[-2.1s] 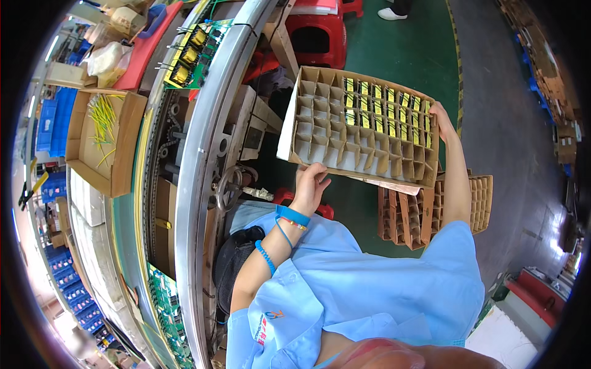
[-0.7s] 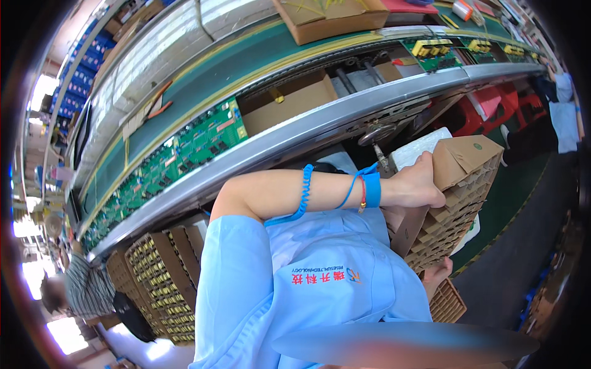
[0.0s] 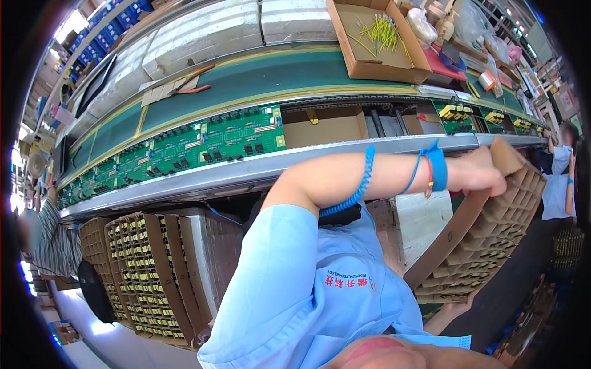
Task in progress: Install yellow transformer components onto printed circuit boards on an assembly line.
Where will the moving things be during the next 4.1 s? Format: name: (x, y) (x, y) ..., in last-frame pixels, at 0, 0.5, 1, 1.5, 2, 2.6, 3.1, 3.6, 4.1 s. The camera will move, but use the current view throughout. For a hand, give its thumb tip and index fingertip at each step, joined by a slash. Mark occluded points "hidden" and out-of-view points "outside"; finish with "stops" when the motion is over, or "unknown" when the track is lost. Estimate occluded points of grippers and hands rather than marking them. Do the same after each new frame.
cardboard tray with dividers: (480, 231) (410, 86) (252, 20) (254, 31) stops
green circuit board: (243, 134) (243, 134) (243, 134) (243, 134) (243, 134) (288, 125) (301, 122) stops
yellow transformer: hidden hidden (301, 51) (301, 51) (301, 51) (302, 55) (320, 46) (320, 68) (323, 68)
yellow transformer: hidden hidden (262, 61) (262, 61) (262, 61) (262, 61) (263, 63) (257, 55) (175, 101)
left hand: (498, 191)/(489, 187) outside outside (205, 2)/(205, 11) (222, 139)/(211, 102) (283, 162)/(265, 115) (260, 62)/(256, 62) (242, 44)/(242, 48) (166, 91)/(163, 93)
right hand: (478, 290)/(477, 278) (500, 161)/(488, 144) (314, 27)/(313, 31) (303, 52)/(311, 49) (323, 68)/(327, 52) (303, 52)/(313, 52) (326, 37)/(330, 39) (320, 73)/(316, 51) (331, 73)/(324, 59)

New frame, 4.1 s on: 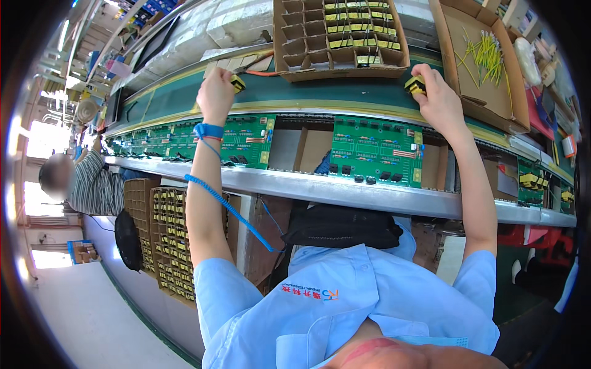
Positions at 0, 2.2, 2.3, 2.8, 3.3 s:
yellow transformer: (416, 85) (396, 147) stops
yellow transformer: (236, 83) (360, 139) (362, 140) (370, 137) (367, 134)
left hand: (226, 71)/(223, 72) (360, 147)/(355, 124) (363, 151)/(358, 128) (371, 151)/(363, 128) (370, 149)/(362, 125)
right hand: (423, 93)/(418, 75) (411, 164)/(401, 143) (411, 164)/(400, 141) (414, 157)/(399, 137) (414, 158)/(397, 137)

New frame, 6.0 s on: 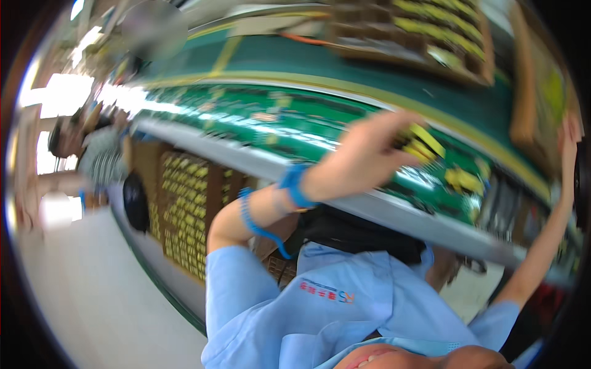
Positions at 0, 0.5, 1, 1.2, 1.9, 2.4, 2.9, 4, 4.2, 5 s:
green circuit board: (434, 175) (434, 175) (434, 175) (434, 175) (434, 175) (434, 175) (434, 175) (434, 175) (434, 175) (445, 180)
yellow transformer: (463, 180) (463, 180) (463, 180) (463, 180) (463, 180) (463, 180) (463, 180) (463, 180) (463, 180) (478, 189)
yellow transformer: (421, 145) (410, 152) (418, 156) (432, 163) (433, 167) (434, 167) (453, 180) stops
yellow transformer: (445, 58) (445, 58) (445, 58) (445, 58) (445, 58) (445, 58) (445, 58) (392, 15) outside (416, 144)
yellow-green wire with ring terminal: hidden (532, 156) (510, 156) (496, 162) (486, 183) (485, 190) (475, 185) (492, 180) (494, 176) (503, 158)
left hand: (403, 159)/(411, 122) (402, 163)/(411, 130) (403, 164)/(421, 138) (416, 169)/(440, 147) (422, 176)/(442, 159) (423, 174)/(445, 160) (435, 118)/(451, 90) (386, 13)/outside (368, 11)/outside (407, 156)/(413, 126)
right hand: (546, 91)/(545, 81) (508, 174)/(507, 167) (493, 180)/(495, 176) (480, 187)/(484, 181) (473, 187)/(483, 182) (475, 188)/(480, 184) (474, 191)/(480, 185) (482, 188)/(489, 185) (490, 205)/(501, 194) (475, 202)/(483, 190)

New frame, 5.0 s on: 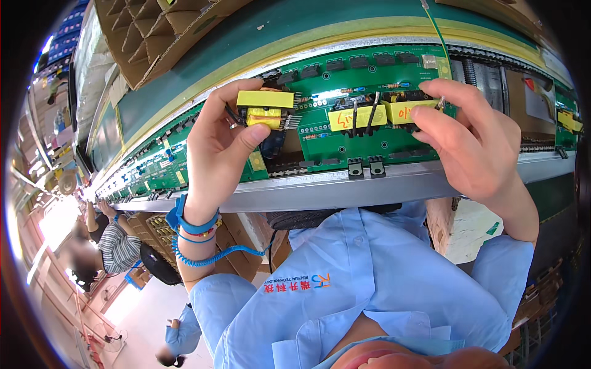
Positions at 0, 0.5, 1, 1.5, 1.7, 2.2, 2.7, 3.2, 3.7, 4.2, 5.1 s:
green circuit board: (365, 109) (360, 108) (358, 110) (365, 112) (366, 110) (367, 108) (374, 116) (480, 115) hidden hidden hidden
green circuit board: (185, 148) (185, 148) (185, 148) (185, 148) (185, 148) (185, 148) (185, 148) (185, 148) (265, 126) (299, 117) (299, 117)
yellow transformer: (412, 112) (411, 113) (416, 113) (419, 110) (428, 104) (429, 100) (429, 89) hidden hidden hidden hidden
yellow transformer: (265, 108) (296, 121) (295, 119) (309, 122) (309, 123) (292, 129) (302, 147) (424, 192) (561, 265) stops
yellow transformer: outside outside outside outside outside outside outside outside outside outside (128, 107)
left hand: (269, 127)/(257, 81) (279, 144)/(294, 98) (262, 144)/(305, 96) (281, 141)/(320, 101) (283, 138)/(319, 94) (294, 139)/(323, 99) (307, 130)/(331, 86) (451, 111)/(484, 42) (203, 149)/(177, 121) outside (125, 102)/(118, 89)
right hand: (426, 125)/(423, 109) (425, 127)/(422, 110) (426, 128)/(421, 109) (427, 124)/(427, 108) (426, 122)/(426, 105) (425, 120)/(427, 104) (433, 122)/(433, 105) (448, 181)/(426, 151) (506, 167)/(499, 134) (528, 166)/(526, 133) outside

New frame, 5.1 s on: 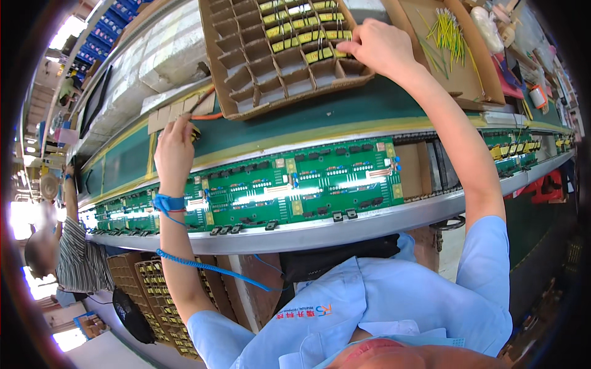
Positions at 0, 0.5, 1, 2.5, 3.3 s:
green circuit board: (344, 178) (344, 178) (344, 178) (374, 173) (382, 174)
yellow transformer: (192, 134) (275, 165) (312, 175) (369, 169) (378, 171)
yellow transformer: (344, 51) (401, 58) (410, 103) (426, 98) (416, 150)
left hand: (189, 128)/(187, 113) (271, 178)/(264, 140) (305, 189)/(302, 156) (363, 188)/(386, 153) (262, 16)/(243, 4)
right hand: (348, 49)/(363, 49) (410, 21)/(410, 35) (421, 95)/(425, 77) (433, 107)/(428, 80) (424, 159)/(415, 133)

